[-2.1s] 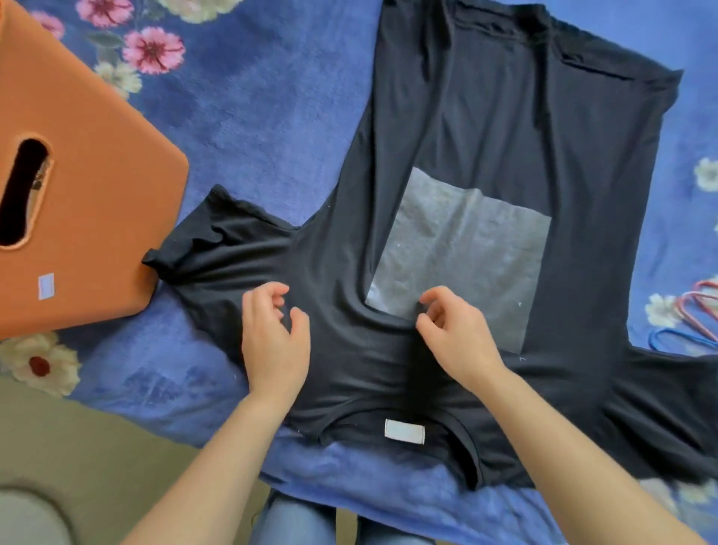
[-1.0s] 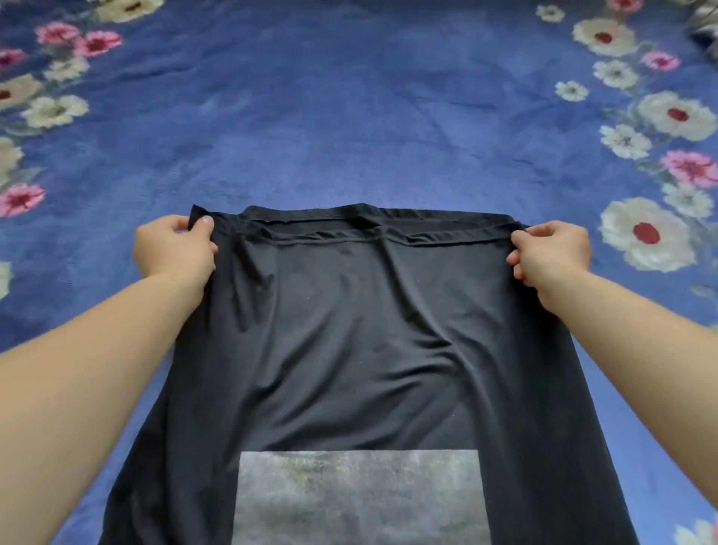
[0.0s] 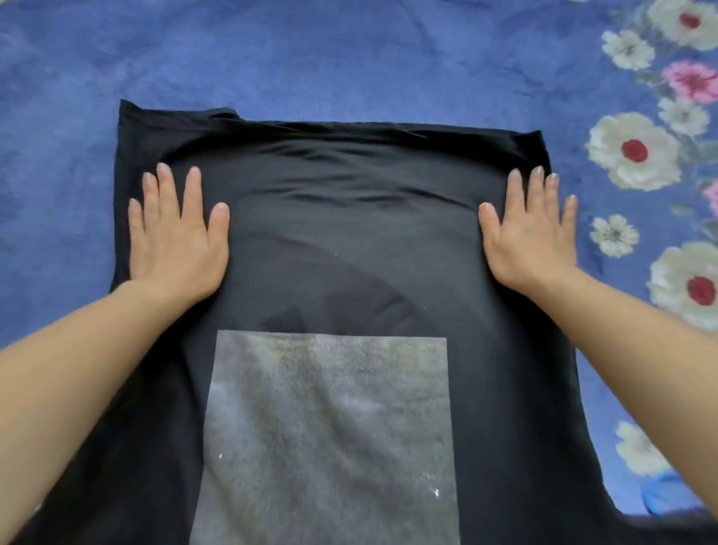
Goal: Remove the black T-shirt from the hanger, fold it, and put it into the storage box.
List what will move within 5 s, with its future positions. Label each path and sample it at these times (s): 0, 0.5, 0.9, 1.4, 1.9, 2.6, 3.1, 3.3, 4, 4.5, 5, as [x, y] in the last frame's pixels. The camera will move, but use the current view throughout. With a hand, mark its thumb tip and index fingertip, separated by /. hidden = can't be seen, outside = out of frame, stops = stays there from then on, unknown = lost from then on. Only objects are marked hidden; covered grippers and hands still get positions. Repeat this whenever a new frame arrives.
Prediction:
black T-shirt: [337, 365] [330, 449] [321, 447] [332, 472] [340, 523] [327, 456] [280, 539] outside [274, 514] [307, 499] [309, 510]
left hand: [220, 208]/[190, 174] [179, 476]/[130, 435] outside outside outside outside outside outside outside outside outside
right hand: [488, 207]/[520, 174] [474, 473]/[517, 417] outside outside outside outside/[394, 544] outside outside outside outside outside

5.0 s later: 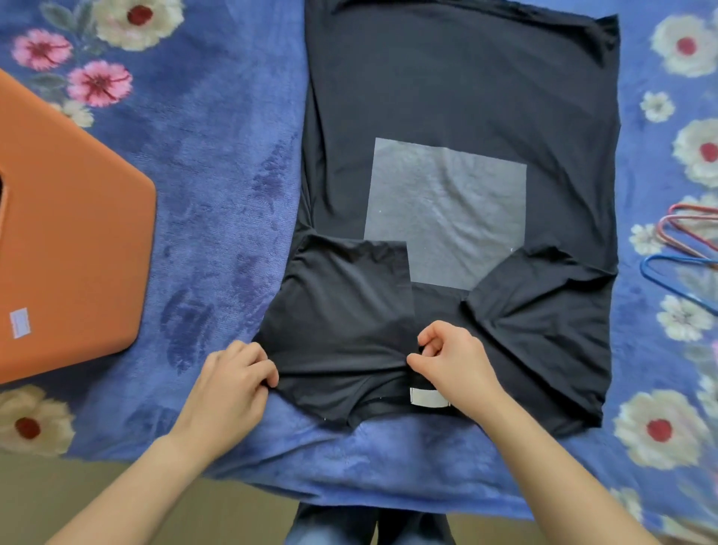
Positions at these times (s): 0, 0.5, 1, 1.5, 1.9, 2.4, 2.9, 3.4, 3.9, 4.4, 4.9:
black T-shirt: [451, 219] [451, 224] [465, 225] [475, 332] [492, 271] [462, 256] [468, 252] [466, 252] [465, 247] [461, 247] [467, 248]
left hand: [253, 382]/[269, 384] [313, 378]/[353, 344] [319, 377]/[358, 371] [340, 433]/[360, 428] [375, 170]/[380, 168] [335, 160]/[319, 147] [359, 167]/[341, 134] [417, 132]/[402, 122] [452, 216]/[442, 179] [366, 303]/[348, 264] [316, 308]/[304, 311]
right hand: [417, 357]/[420, 350] [570, 453]/[544, 365] [590, 380]/[537, 364] [632, 455]/[638, 444] [626, 230]/[624, 223] [589, 198]/[596, 188] [598, 172]/[601, 165] [576, 150]/[565, 150] [495, 220]/[496, 184] [511, 313]/[523, 278] [608, 329]/[616, 345]

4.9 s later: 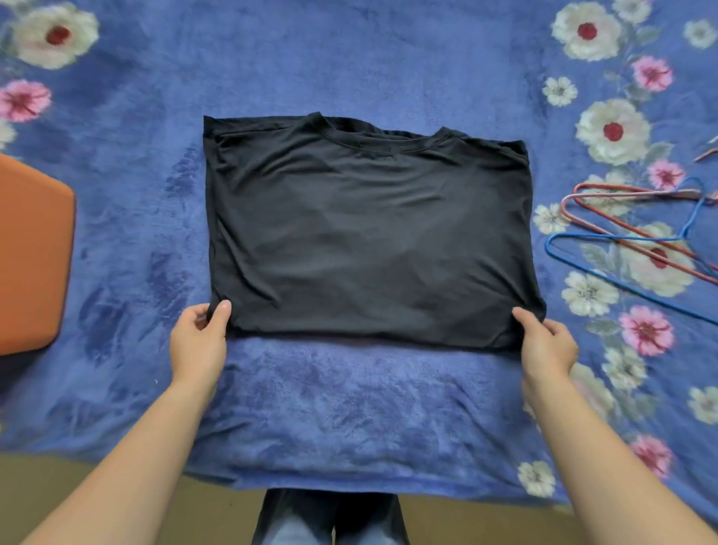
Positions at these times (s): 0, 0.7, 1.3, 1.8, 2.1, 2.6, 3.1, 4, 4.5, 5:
black T-shirt: [370, 236] [361, 295] [347, 285] [293, 274] [275, 294] [271, 281] [273, 284] [273, 281] [273, 283] [275, 291]
left hand: [224, 300]/[217, 304] [260, 341]/[233, 309] [475, 409]/[475, 357] [323, 359]/[317, 364] [218, 402]/[218, 392] [186, 342]/[182, 325] [221, 178]/[216, 179] [190, 170]/[192, 171] [217, 291]/[209, 254] [188, 318]/[182, 348]
right hand: [513, 307]/[523, 323] [517, 376]/[519, 367] [491, 241]/[508, 248] [374, 165]/[386, 162] [246, 221]/[258, 204] [331, 299]/[324, 292] [345, 191]/[353, 163] [354, 189]/[358, 166] [321, 349]/[346, 309] [341, 345]/[360, 378]

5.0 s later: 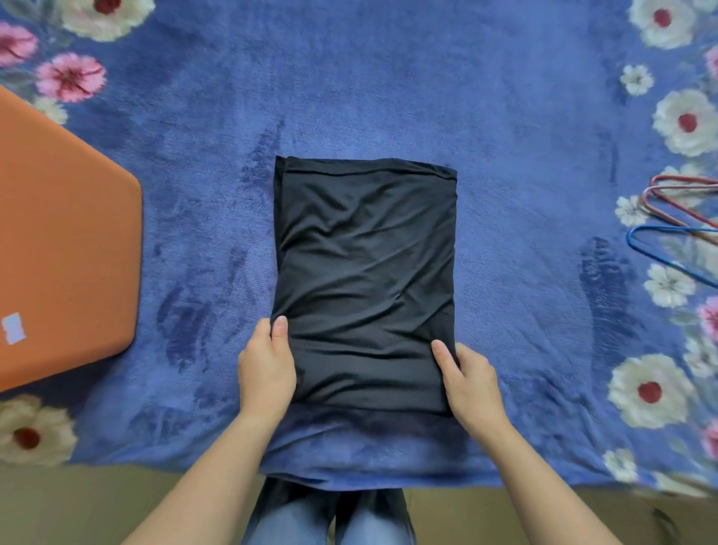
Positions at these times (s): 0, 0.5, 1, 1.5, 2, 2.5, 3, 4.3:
black T-shirt: [366, 287] [374, 267] [381, 229] [367, 225] [383, 252] hidden hidden outside
left hand: [277, 317]/[277, 349] [298, 298]/[306, 283] [312, 220]/[290, 230] [265, 221]/[269, 234] [326, 251]/[329, 258] unknown
right hand: [433, 341]/[458, 375] [491, 296]/[475, 292] [456, 212]/[455, 226] [451, 199]/[455, 217] [458, 240]/[442, 244] unknown

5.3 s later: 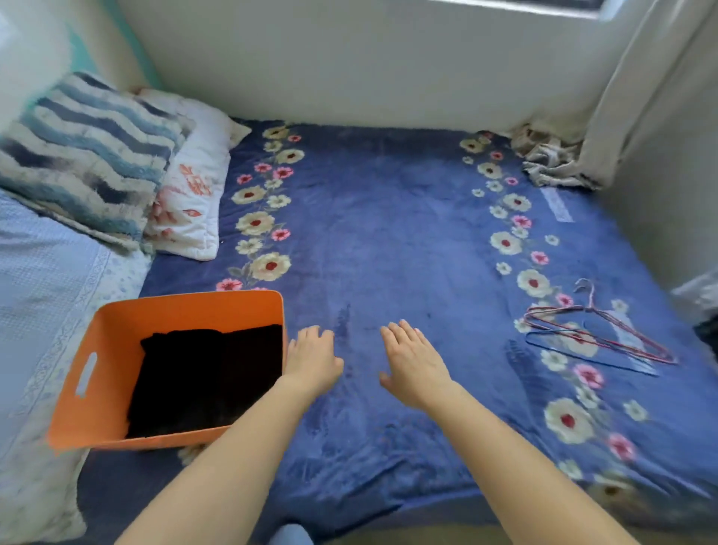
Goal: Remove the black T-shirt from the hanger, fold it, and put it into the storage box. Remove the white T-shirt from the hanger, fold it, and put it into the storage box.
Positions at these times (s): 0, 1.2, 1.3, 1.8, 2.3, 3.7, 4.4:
white sleeveless T-shirt: hidden outside outside outside outside outside [554, 320]
lime green hanger: hidden hidden hidden hidden hidden outside [686, 238]
left hand: [334, 356]/[328, 338] outside outside outside outside outside [589, 233]/[577, 254]
right hand: [377, 364]/[383, 317] outside outside unknown

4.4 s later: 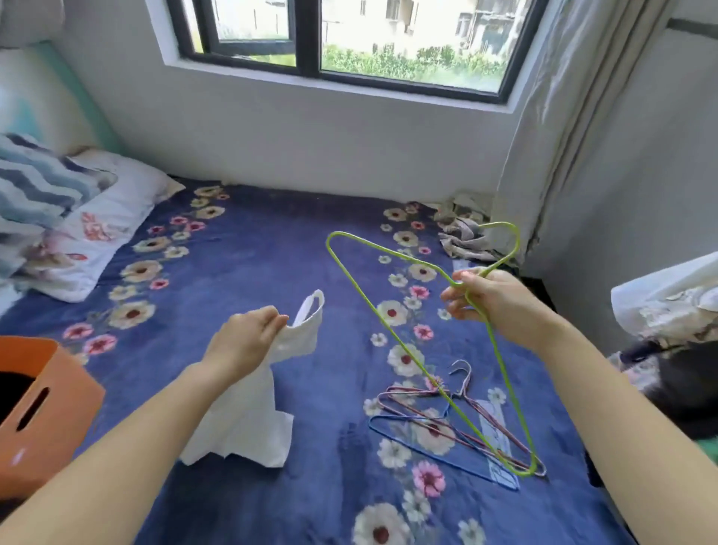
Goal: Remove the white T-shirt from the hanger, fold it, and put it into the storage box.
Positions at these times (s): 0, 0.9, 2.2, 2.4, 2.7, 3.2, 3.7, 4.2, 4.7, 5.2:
white sleeveless T-shirt: [249, 405] [285, 413] [232, 249] [242, 179] [236, 191] [258, 385] [265, 400] [266, 410] [273, 395] [280, 377]
lime green hanger: [449, 326] [458, 434] [458, 434] [458, 434] [458, 434] [458, 434] [458, 434] [458, 434] [458, 434] hidden
left hand: [282, 313]/[271, 333] [316, 387]/[316, 382] [157, 151]/[165, 156] [154, 115]/[150, 107] [141, 178]/[128, 164] [124, 470]/[161, 434] [155, 435]/[147, 440] [179, 414]/[176, 419] [203, 349]/[196, 341] [246, 305]/[257, 294]
right hand: [458, 276]/[451, 283] [340, 458]/[339, 393] [352, 198]/[337, 185] [359, 155]/[352, 144] [344, 199]/[346, 192] [309, 467]/[300, 446] [321, 448]/[333, 454] [336, 429]/[344, 445] [336, 371]/[344, 362] [345, 311]/[350, 294]

